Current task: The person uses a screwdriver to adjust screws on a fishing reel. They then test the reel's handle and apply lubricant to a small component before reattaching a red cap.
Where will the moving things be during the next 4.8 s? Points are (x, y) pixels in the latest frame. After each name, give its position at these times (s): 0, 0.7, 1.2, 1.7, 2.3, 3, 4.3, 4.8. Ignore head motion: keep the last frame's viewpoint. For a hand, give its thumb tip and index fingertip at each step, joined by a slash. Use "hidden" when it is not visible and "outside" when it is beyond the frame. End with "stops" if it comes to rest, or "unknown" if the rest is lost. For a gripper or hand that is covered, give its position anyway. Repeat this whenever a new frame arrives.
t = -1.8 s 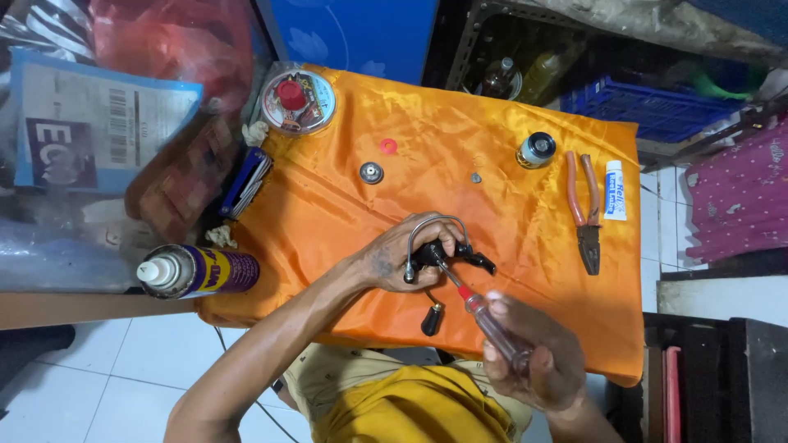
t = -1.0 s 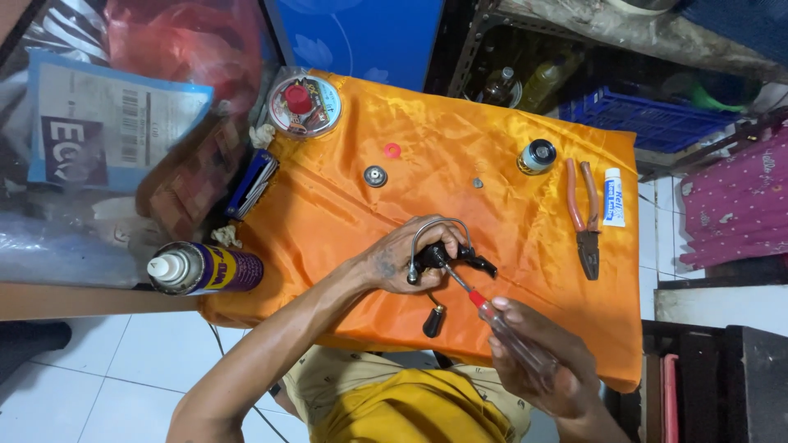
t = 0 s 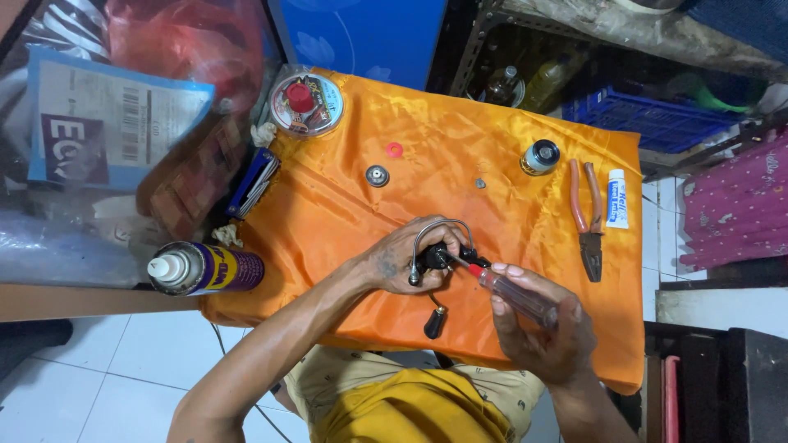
screwdriver with clear handle and red collar: (497, 283) (539, 291) (564, 327) (583, 348) (568, 327) (468, 267) (465, 263) (467, 261)
black spinning fishing reel: (437, 257) (443, 253) (462, 258) (466, 255) (466, 255) (435, 249) stops
left hand: (448, 270)/(455, 254) (429, 311)/(452, 215) (464, 274)/(468, 238) (476, 301)/(483, 276) (382, 224)/(384, 224) (397, 214)/(400, 209) (407, 212)/(410, 210) (408, 212)/(411, 210)
right hand: (503, 302)/(570, 300) (544, 308)/(650, 324) (684, 374)/(605, 330) (585, 377)/(710, 389) (578, 340)/(603, 321) (455, 271)/(454, 249) (448, 263)/(447, 246) (450, 264)/(448, 243)

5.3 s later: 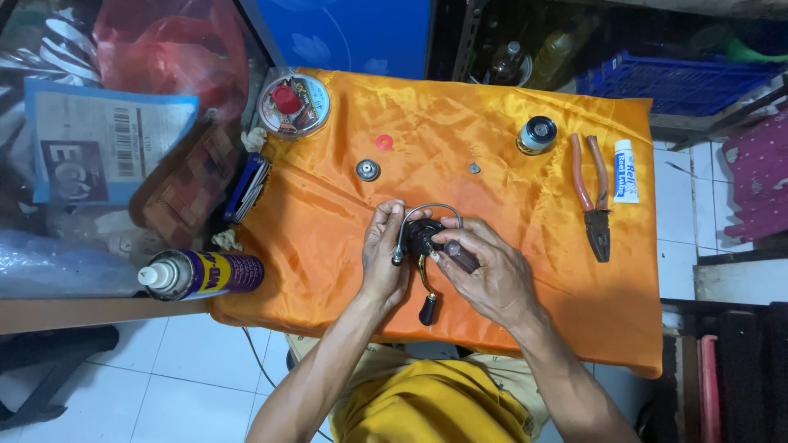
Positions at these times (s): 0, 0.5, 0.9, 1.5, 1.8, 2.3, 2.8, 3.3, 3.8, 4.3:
right hand: (438, 255)/(434, 236) (443, 260)/(440, 247) (436, 259)/(440, 249) (437, 262)/(442, 255) (436, 260)/(445, 251) (440, 254)/(446, 249) (437, 252)/(446, 245) stops

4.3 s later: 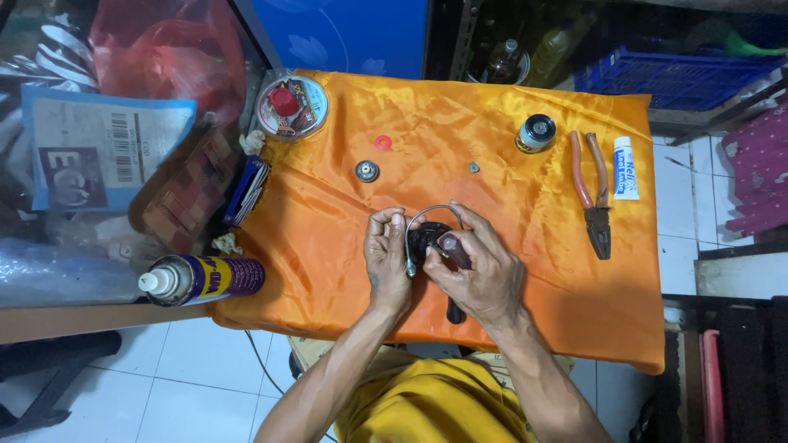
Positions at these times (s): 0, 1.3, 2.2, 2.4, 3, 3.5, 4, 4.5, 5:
screwdriver with clear handle and red collar: (452, 246) (458, 253) (607, 369) (604, 366) (612, 359) (581, 308) (576, 303) (525, 257) (519, 253)
left hand: (397, 217)/(402, 211) (394, 213)/(398, 207) (465, 329)/(464, 324) (470, 332)/(472, 326) (474, 345)/(484, 331) (448, 309)/(456, 297) (455, 298)/(437, 250) (462, 295)/(400, 201) (460, 275)/(425, 207)
right hand: (433, 246)/(445, 242) (436, 258)/(447, 240) outside/(708, 386) (727, 426)/(759, 403) (738, 395)/(766, 378) (588, 315)/(747, 297) (565, 309)/(767, 336) (516, 257)/(639, 250) (511, 256)/(628, 243)

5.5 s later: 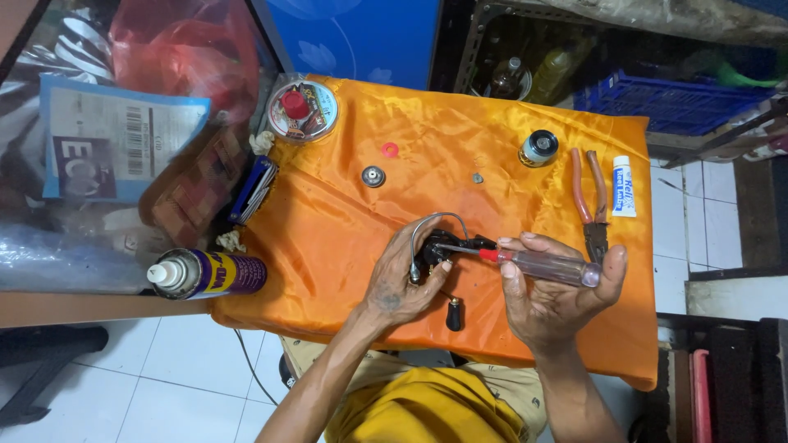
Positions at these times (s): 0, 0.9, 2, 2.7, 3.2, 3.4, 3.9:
screwdriver with clear handle and red collar: (517, 260) (493, 268) (509, 272) (521, 278) (537, 299) (531, 296) (526, 294)
left hand: (450, 263)/(441, 214) (443, 262)/(447, 226) (444, 263)/(442, 237) (449, 277)/(439, 232) (431, 252)/(443, 250) stops
right hand: (510, 263)/(620, 253) (501, 285)/(549, 275) (534, 300)/(581, 278) (555, 306)/(622, 289) (573, 327)/(651, 316) (566, 328)/(637, 314) (556, 324)/(624, 309)

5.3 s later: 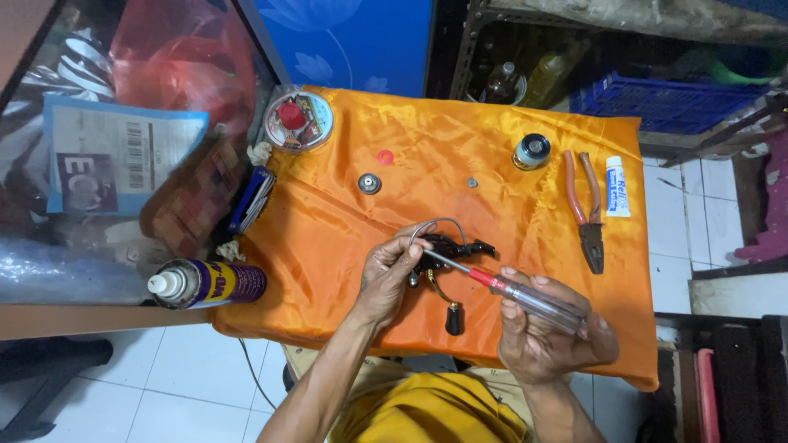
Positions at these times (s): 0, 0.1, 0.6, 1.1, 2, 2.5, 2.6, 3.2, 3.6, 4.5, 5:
screwdriver with clear handle and red collar: (505, 288) (505, 287) (511, 288) (542, 286) (539, 285) (535, 278) (537, 279) (541, 280) (542, 280) (550, 280) (562, 281)
left hand: (419, 247)/(430, 247) (418, 247)/(430, 246) (407, 252)/(433, 236) (443, 264)/(412, 233) (443, 262)/(433, 240) (441, 261)/(414, 231) (439, 263)/(433, 242) (448, 273)/(441, 250) (429, 274)/(444, 250) (438, 272)/(435, 239) (421, 260)/(421, 240)
right hand: (517, 301)/(584, 320) (513, 300)/(584, 317) (522, 305)/(605, 319) (553, 305)/(652, 322) (552, 302)/(646, 317) (546, 293)/(634, 291) (547, 293)/(640, 294) (551, 294)/(645, 295) (552, 294)/(648, 295) (562, 293)/(660, 291) (576, 289)/(676, 289)

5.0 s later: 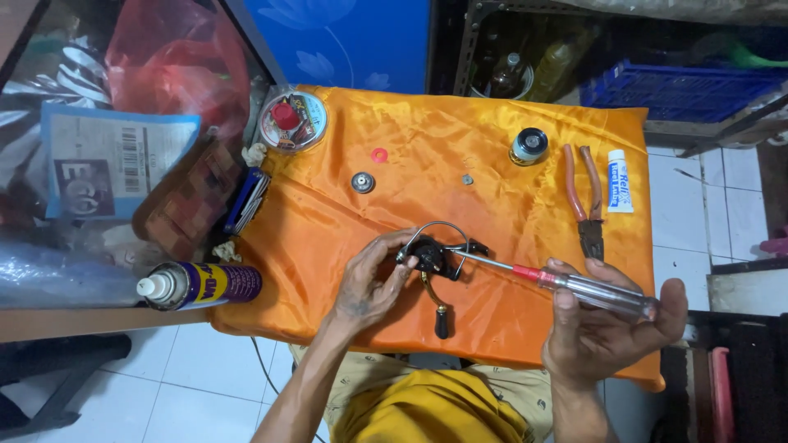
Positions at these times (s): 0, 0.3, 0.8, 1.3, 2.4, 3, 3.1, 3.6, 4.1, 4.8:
screwdriver with clear handle and red collar: (553, 281) (553, 289) (556, 288) (569, 288) (547, 278) (536, 274) (534, 273) (526, 273) (520, 274) (499, 276)
left hand: (411, 260)/(411, 239) (413, 257)/(407, 226) (436, 268)/(423, 256) (426, 260)/(432, 253) (430, 257)/(429, 253) stops
right hand: (568, 289)/(671, 290) (565, 303)/(665, 303) (564, 299)/(662, 299) (567, 303)/(669, 299) (549, 294)/(641, 284) (537, 290)/(620, 282) (534, 291)/(617, 282) (527, 287)/(606, 281) (519, 287)/(595, 278) (503, 300)/(545, 292)

